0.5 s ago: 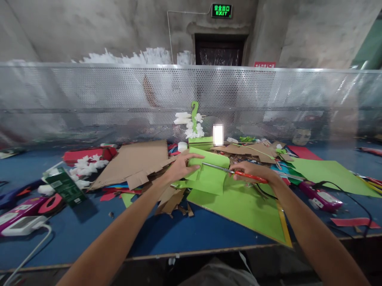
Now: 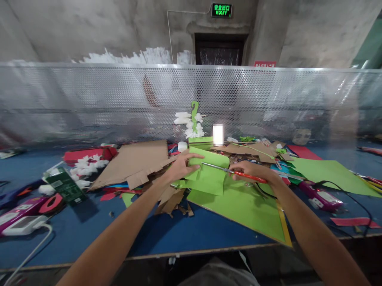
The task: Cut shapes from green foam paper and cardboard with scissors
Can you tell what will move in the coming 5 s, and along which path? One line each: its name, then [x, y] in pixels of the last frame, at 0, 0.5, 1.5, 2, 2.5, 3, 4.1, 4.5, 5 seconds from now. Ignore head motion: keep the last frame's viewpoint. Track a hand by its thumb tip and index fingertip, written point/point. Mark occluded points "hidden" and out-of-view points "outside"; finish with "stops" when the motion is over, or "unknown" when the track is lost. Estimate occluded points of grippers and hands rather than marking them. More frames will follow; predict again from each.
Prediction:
light green foam paper sheet: [208, 170] [208, 170] [207, 158] [205, 154] [208, 155] [207, 152] [204, 149] [203, 148] [202, 146]
scissors with red and yellow handles: [234, 172] [234, 172] [232, 170] [230, 170] [230, 171] [227, 170] stops
left hand: [201, 166]/[202, 159] [201, 165]/[202, 160] [201, 157]/[197, 148] [198, 154]/[193, 144] [200, 155]/[196, 146] [197, 153]/[194, 144] [193, 151]/[192, 149] [193, 152]/[191, 144] [195, 153]/[192, 144]
right hand: [230, 178]/[230, 177] [230, 179]/[230, 177] [228, 175]/[226, 177] [229, 171]/[222, 176] [229, 169]/[220, 175] [224, 169]/[219, 173] [221, 172]/[224, 177] [221, 172]/[221, 176] [219, 172]/[218, 175]

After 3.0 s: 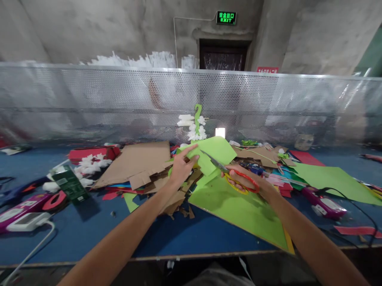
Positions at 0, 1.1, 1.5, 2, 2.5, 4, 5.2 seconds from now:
light green foam paper sheet: [210, 155] [206, 152] [206, 150] [205, 149] [206, 150] [208, 153] [195, 146]
right hand: [226, 172]/[221, 176] [224, 175]/[226, 180] [224, 175]/[223, 179] [221, 175]/[220, 178] [220, 175]/[219, 176] [223, 173]/[228, 179] unknown

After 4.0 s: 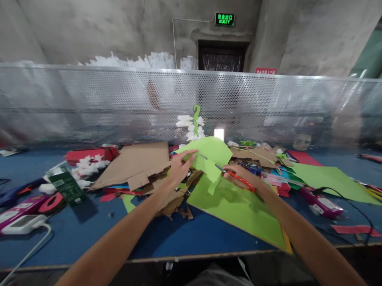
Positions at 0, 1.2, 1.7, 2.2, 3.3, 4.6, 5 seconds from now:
light green foam paper sheet: [207, 153] [193, 147] stops

